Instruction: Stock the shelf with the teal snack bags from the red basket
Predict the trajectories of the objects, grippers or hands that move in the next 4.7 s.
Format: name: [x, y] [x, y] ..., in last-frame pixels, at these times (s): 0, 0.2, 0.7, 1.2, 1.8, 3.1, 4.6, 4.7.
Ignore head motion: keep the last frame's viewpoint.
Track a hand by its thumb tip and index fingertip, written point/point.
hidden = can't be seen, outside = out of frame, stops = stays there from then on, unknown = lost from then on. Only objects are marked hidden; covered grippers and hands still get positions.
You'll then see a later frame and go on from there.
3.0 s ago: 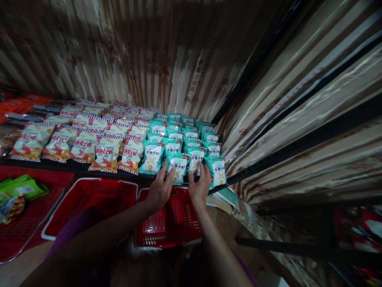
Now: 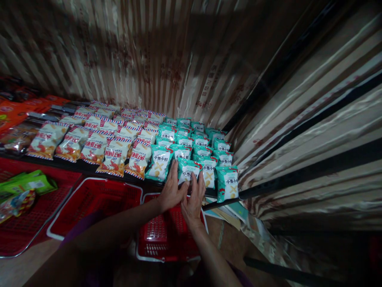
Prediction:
left hand: [186, 182]/[177, 161] [185, 184]/[177, 163] [185, 180]/[175, 161] [185, 178]/[176, 160] [184, 178]/[177, 162] [182, 185]/[176, 166] [177, 187]/[182, 171] [178, 187]/[183, 171]
right hand: [186, 187]/[194, 173] [187, 187]/[195, 174] [186, 186]/[194, 174] [186, 186]/[193, 173] [183, 184]/[194, 172] [179, 182]/[191, 169] [181, 189]/[192, 175] [181, 188]/[192, 175]

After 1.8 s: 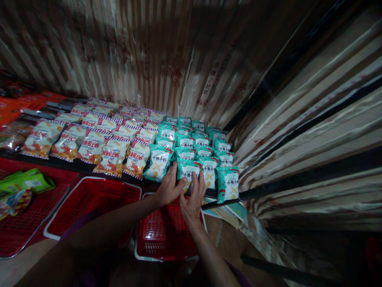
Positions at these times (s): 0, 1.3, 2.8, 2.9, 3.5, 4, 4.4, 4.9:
left hand: [185, 179]/[177, 162] [182, 186]/[176, 166] [177, 188]/[182, 172] [177, 188]/[183, 172] [178, 188]/[186, 174] [179, 187]/[187, 174] [180, 187]/[187, 173] [181, 189]/[190, 177]

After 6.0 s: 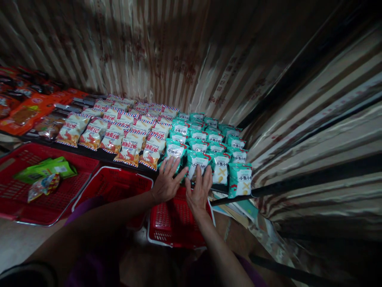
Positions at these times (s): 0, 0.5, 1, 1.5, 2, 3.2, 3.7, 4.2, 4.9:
left hand: [180, 181]/[188, 169] [176, 174]/[180, 160] [179, 174]/[181, 161] [181, 175]/[181, 161] [176, 172]/[177, 159] [173, 173]/[178, 159] [175, 175]/[182, 163] [180, 182]/[188, 170] [184, 187]/[191, 173]
right hand: [188, 178]/[199, 166] [187, 175]/[200, 163] [188, 174]/[199, 162] [187, 173]/[199, 162] [186, 172]/[199, 162] [185, 174]/[202, 162] [186, 174]/[203, 163] [187, 173]/[204, 163] [190, 180]/[208, 169]

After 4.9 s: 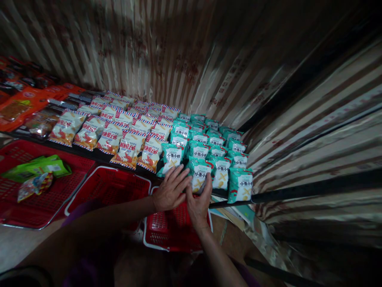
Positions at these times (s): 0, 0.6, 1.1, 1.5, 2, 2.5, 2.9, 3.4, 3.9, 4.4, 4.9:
teal snack bag: [200, 175] [206, 179] [199, 175] [197, 176] [196, 180] [180, 185] [167, 178] [169, 181] [170, 182] [168, 180] [167, 179]
left hand: [184, 192]/[191, 177] [168, 175]/[178, 168] [166, 173]/[177, 168] [169, 177]/[178, 167] [184, 194]/[186, 180] [178, 193]/[175, 178] [166, 183]/[163, 167] [167, 187]/[167, 166] [167, 187]/[169, 170] [166, 188]/[170, 168] [164, 187]/[165, 166]
right hand: [190, 184]/[209, 174] [197, 185]/[218, 176] [191, 182]/[210, 172] [189, 184]/[205, 173] [187, 190]/[205, 178] [185, 198]/[197, 183] [181, 179]/[184, 171] [176, 176]/[179, 166] [178, 179]/[184, 168] [179, 176]/[188, 166] [177, 169]/[185, 162]

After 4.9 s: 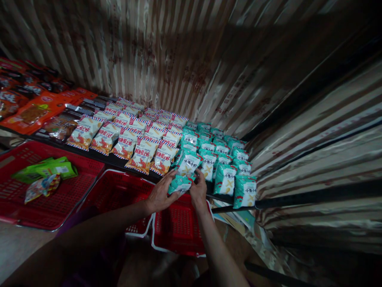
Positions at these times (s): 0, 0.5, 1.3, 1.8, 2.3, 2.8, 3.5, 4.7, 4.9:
teal snack bag: [180, 185] [179, 184] [179, 183] [180, 181] [181, 179] [182, 181] [182, 183] [181, 179] [171, 176]
left hand: [177, 192]/[179, 173] [176, 190]/[177, 173] [177, 189]/[178, 169] [178, 186]/[178, 167] [178, 183]/[179, 166] [180, 187]/[181, 169] [181, 187]/[182, 170] [178, 185]/[179, 171] [169, 180]/[167, 170]
right hand: [187, 175]/[194, 169] [187, 174]/[192, 167] [196, 178]/[195, 170] [197, 175]/[193, 167] [195, 176]/[192, 168] [196, 180]/[191, 171] [200, 183]/[196, 174] [204, 182]/[201, 171] [188, 187]/[184, 176]

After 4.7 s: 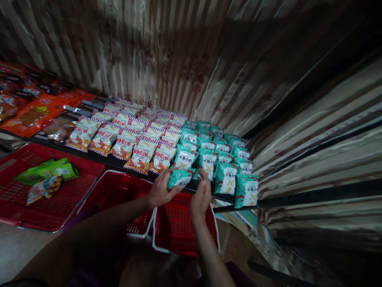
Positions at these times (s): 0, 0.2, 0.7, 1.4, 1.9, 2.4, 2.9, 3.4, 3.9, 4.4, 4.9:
teal snack bag: [180, 179] [169, 177] [163, 167] [163, 165] [177, 178] [179, 178] [178, 176] [195, 183] [203, 185] [203, 183] [206, 188]
left hand: [177, 185]/[177, 171] [168, 180]/[166, 170] [163, 172]/[159, 166] [163, 169]/[159, 167] [176, 181]/[174, 174] [179, 179]/[176, 173] [180, 179]/[177, 170] [193, 187]/[189, 177] [203, 187]/[199, 181] [203, 186]/[200, 181] [205, 192]/[201, 182]
right hand: [203, 182]/[200, 170] [187, 187]/[183, 175] [175, 173]/[175, 160] [172, 166]/[174, 156] [189, 183]/[192, 171] [194, 176]/[194, 167] [194, 168]/[195, 159] [211, 186]/[212, 175] [216, 186]/[214, 176] [213, 185]/[212, 175] [220, 195]/[229, 185]

